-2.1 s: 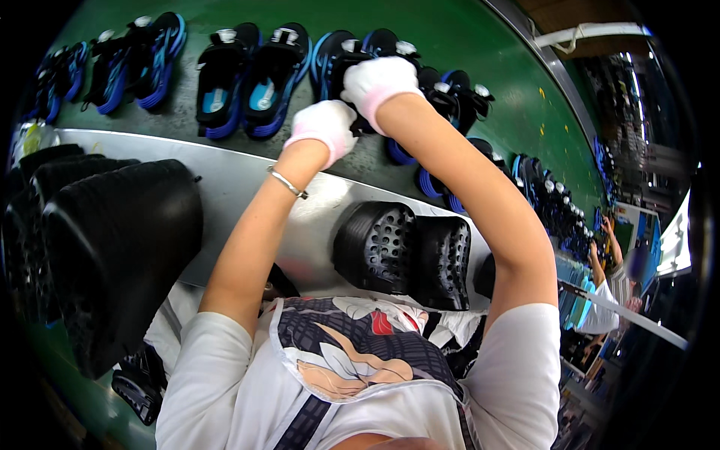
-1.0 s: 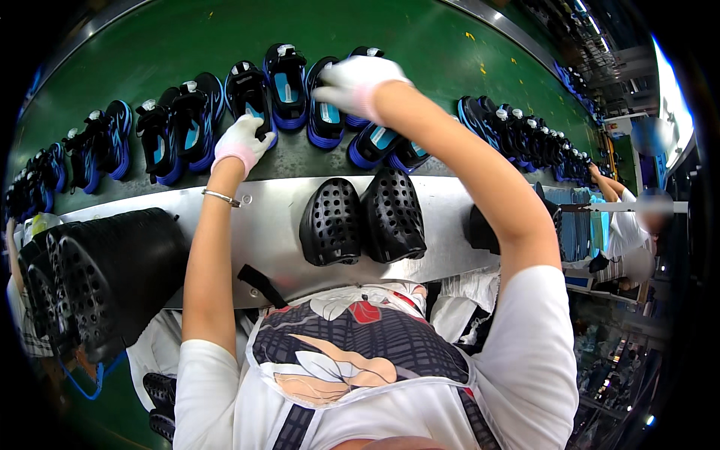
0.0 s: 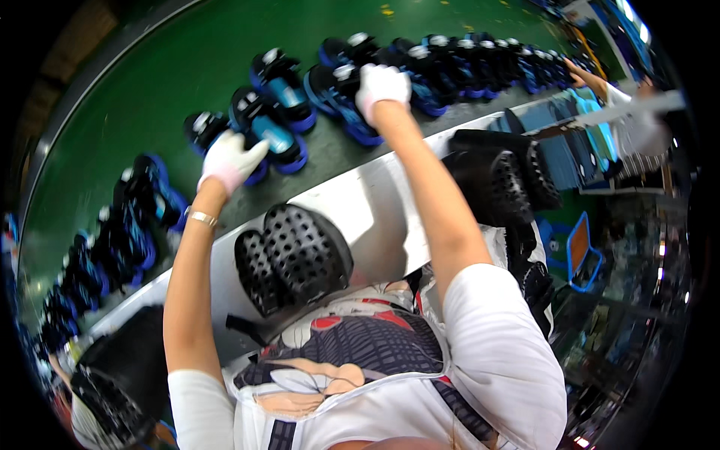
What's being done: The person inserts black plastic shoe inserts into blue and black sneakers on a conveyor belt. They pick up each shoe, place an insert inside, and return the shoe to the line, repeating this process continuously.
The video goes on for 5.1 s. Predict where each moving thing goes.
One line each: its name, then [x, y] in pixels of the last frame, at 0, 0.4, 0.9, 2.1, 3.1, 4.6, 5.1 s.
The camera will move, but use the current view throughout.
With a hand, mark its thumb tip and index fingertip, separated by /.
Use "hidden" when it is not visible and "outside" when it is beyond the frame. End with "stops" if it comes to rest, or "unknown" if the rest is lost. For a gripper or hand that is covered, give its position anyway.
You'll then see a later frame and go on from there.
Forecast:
black and blue sneaker: [222, 144] [211, 159] [206, 173] [195, 150] [194, 159] [151, 193] [151, 193]
black and blue sneaker: [342, 103] [327, 107] stops
black and blue sneaker: [362, 62] [300, 87] stops
black perforated plastic shoe insert: [302, 250] [302, 250] [296, 252] [217, 171] hidden hidden hidden
black perforated plastic shoe insert: [259, 271] [259, 271] [259, 271] [259, 271] [259, 271] [247, 270] [199, 266]
left hand: [266, 144]/[241, 150] [234, 158]/[221, 155] [206, 215]/[204, 203] [238, 188]/[227, 170] [228, 186]/[221, 179] [215, 233]/[211, 218] [151, 242]/[203, 212]
right hand: [370, 86]/[371, 80] [333, 210]/[330, 195] [329, 278]/[324, 253] [216, 174]/[253, 155] [198, 175]/[196, 167] [261, 287]/[269, 280] [239, 303]/[232, 278]

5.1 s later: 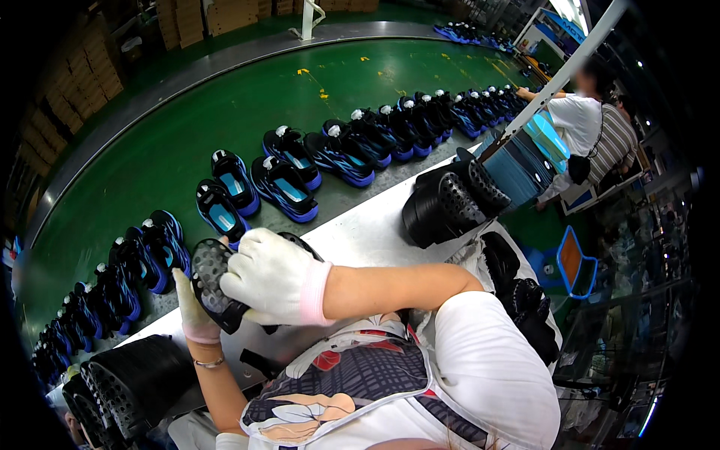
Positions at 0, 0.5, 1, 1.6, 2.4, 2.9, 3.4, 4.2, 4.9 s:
black and blue sneaker: [222, 210] [222, 210] [210, 214] [191, 227] [191, 228] [195, 235] [191, 236] [151, 258] [139, 272]
black and blue sneaker: [236, 182] [236, 182] [236, 182] [236, 182] [236, 182] [236, 182] [236, 182] [236, 182] [180, 243]
black perforated plastic shoe insert: [218, 281] [202, 263] [227, 222] hidden hidden hidden hidden hidden hidden
black perforated plastic shoe insert: [282, 271] [282, 271] [282, 271] [282, 271] [282, 271] [282, 271] [282, 271] [282, 271] [271, 285]
left hand: [177, 266]/[221, 246] [170, 248]/[180, 237] [242, 248]/[234, 237] [229, 254]/[223, 257] [221, 249]/[213, 249] [227, 255]/[218, 257] [226, 254]/[219, 257] [195, 240]/[179, 219] [201, 249]/[193, 248]
right hand: [250, 312]/[246, 287] [215, 285]/[232, 259] [233, 219]/[250, 207] [217, 246]/[208, 238] [200, 235]/[192, 229] [197, 232]/[194, 230] [194, 241]/[187, 237] [288, 286]/[288, 270] [302, 318]/[294, 297]

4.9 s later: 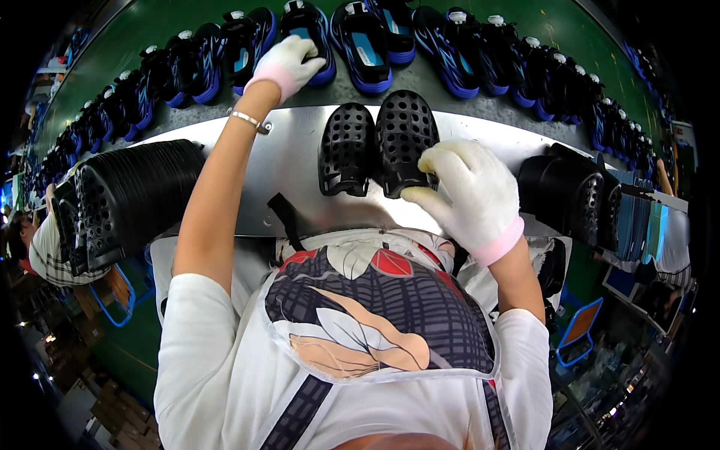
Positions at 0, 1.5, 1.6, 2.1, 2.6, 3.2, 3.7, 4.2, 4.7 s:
black and blue sneaker: [306, 39] [274, 37] [274, 37] [286, 39] [280, 46] [275, 50] [246, 55] stops
black and blue sneaker: [362, 47] [362, 47] [362, 47] [362, 47] [362, 47] [329, 52] [319, 33] [315, 36] [307, 47]
black and blue sneaker: [394, 28] [394, 28] [394, 28] [394, 28] [394, 28] [373, 4] [358, 24] [363, 33] [357, 26]
black and blue sneaker: [447, 52] [447, 52] [447, 52] [447, 52] [447, 52] [447, 52] [406, 42] [384, 37] [384, 37]
black perforated plastic shoe insert: [407, 141] [295, 73] [306, 63] [309, 45] hidden hidden hidden hidden hidden
black perforated plastic shoe insert: [347, 148] [347, 148] [347, 148] [347, 148] [347, 148] [347, 148] [347, 148] [347, 148] [366, 140]
left hand: [320, 60]/[309, 56] [285, 69]/[304, 66] [315, 94]/[305, 74] [327, 79]/[322, 77] [317, 88]/[310, 91] [301, 81]/[289, 66] [370, 51]/[359, 34] [376, 67]/[361, 54] [324, 83]/[324, 70]
right hand: [415, 198]/[428, 171] [313, 94]/[352, 81] [319, 79]/[356, 78] [296, 46]/[319, 42] [302, 62]/[301, 54] [316, 45]/[334, 42] [425, 78]/[413, 60] [404, 100]/[415, 89] [370, 172]/[380, 157]

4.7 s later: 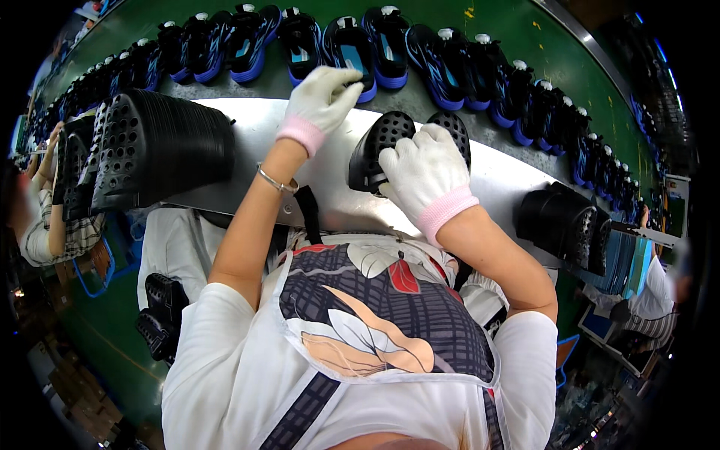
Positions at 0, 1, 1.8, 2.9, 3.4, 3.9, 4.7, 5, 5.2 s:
black and blue sneaker: [350, 56] [350, 56] [331, 51] [311, 42] [298, 53] stops
black and blue sneaker: [387, 47] [387, 47] [387, 47] [387, 47] [387, 47] [387, 47] [349, 29] [349, 33] [349, 38]
black perforated plastic shoe insert: [387, 146] [342, 98] hidden hidden hidden hidden hidden hidden hidden
black perforated plastic shoe insert: [452, 135] [452, 135] [452, 135] [452, 135] [442, 150] [371, 103] [365, 42] [351, 39] [348, 45]
left hand: [356, 87]/[356, 75] [302, 50]/[324, 57] [358, 99]/[352, 95] [322, 75]/[316, 53] [355, 102]/[354, 77] [365, 88]/[406, 93] [357, 73]/[351, 62] [362, 71]/[358, 70] [362, 76]/[357, 75]
right hand: [386, 177]/[398, 164] [349, 121]/[384, 114] [353, 68]/[357, 66] [439, 115]/[447, 112] [444, 188]/[461, 166] [404, 150]/[423, 118] [380, 52]/[411, 67] [363, 34]/[392, 48] [345, 45]/[369, 47]

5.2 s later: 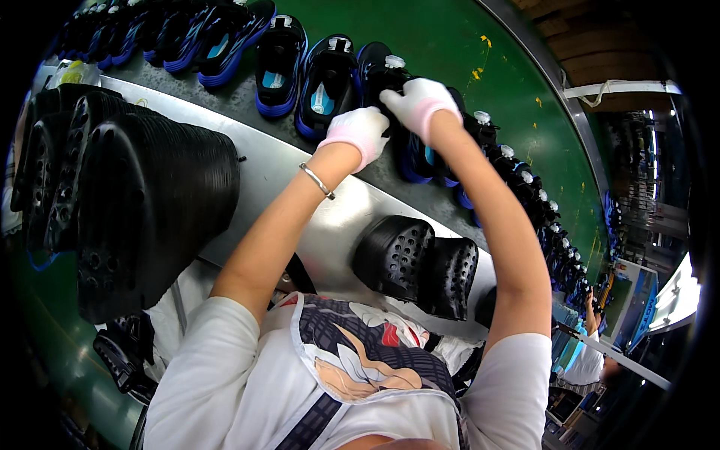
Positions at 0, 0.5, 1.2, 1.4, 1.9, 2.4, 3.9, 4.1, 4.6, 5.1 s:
black and blue sneaker: [326, 87] [326, 87] [260, 58] [252, 68] [285, 55] stops
black and blue sneaker: [380, 77] [372, 73] [314, 77] [312, 81] [314, 67] [317, 53] stops
black and blue sneaker: [419, 148] [419, 148] [419, 148] [419, 148] [419, 148] [385, 98] [432, 125] [432, 125] [406, 105] [392, 96]
black perforated plastic shoe insert: [405, 258] [405, 258] [405, 258] [405, 258] [405, 258] [395, 243] [423, 201] [415, 167] [422, 115] hidden
left hand: [386, 134]/[379, 129] [378, 130]/[369, 127] [308, 77]/[288, 74] [297, 66]/[287, 65] [385, 107]/[375, 84] [382, 137]/[383, 118] [414, 140]/[422, 137] [407, 127]/[416, 133] [408, 167]/[412, 143] [399, 163]/[396, 150]
right hand: [385, 97]/[405, 106] [373, 84]/[383, 87] [319, 80]/[327, 78] [310, 71]/[321, 76] [443, 187]/[446, 178] [384, 286]/[392, 276] [431, 242]/[446, 213] [425, 195]/[447, 193] [440, 125]/[444, 126] [399, 119]/[406, 122]

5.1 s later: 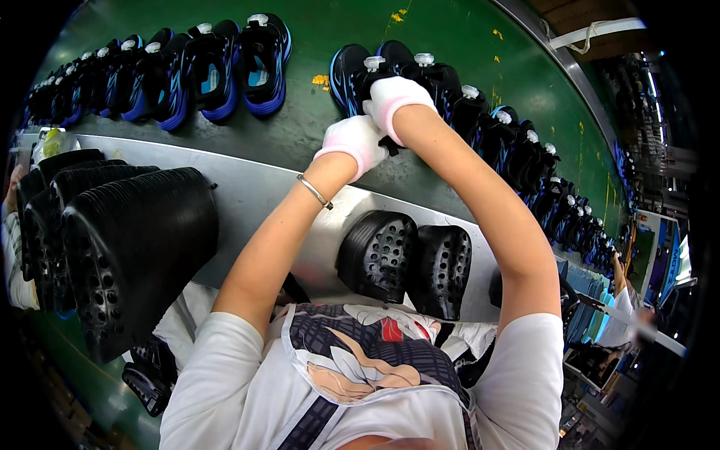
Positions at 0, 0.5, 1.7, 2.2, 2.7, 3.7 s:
black and blue sneaker: [358, 84] [358, 79] [295, 86] stops
black and blue sneaker: [407, 65] [407, 65] [407, 65] [407, 65] [372, 65] [366, 95]
black perforated plastic shoe insert: [446, 271] [446, 271] [427, 248] [404, 178] [422, 122] [385, 120]
left hand: [380, 151]/[376, 138] [375, 135]/[364, 124] [429, 213]/[451, 203] [405, 178]/[406, 157] [392, 127]/[381, 95] [375, 160]/[375, 155]
right hand: [371, 106]/[381, 107] [369, 102]/[374, 89] [432, 311]/[454, 295] [419, 235]/[447, 218] [444, 150]/[462, 155] [388, 113]/[407, 130]

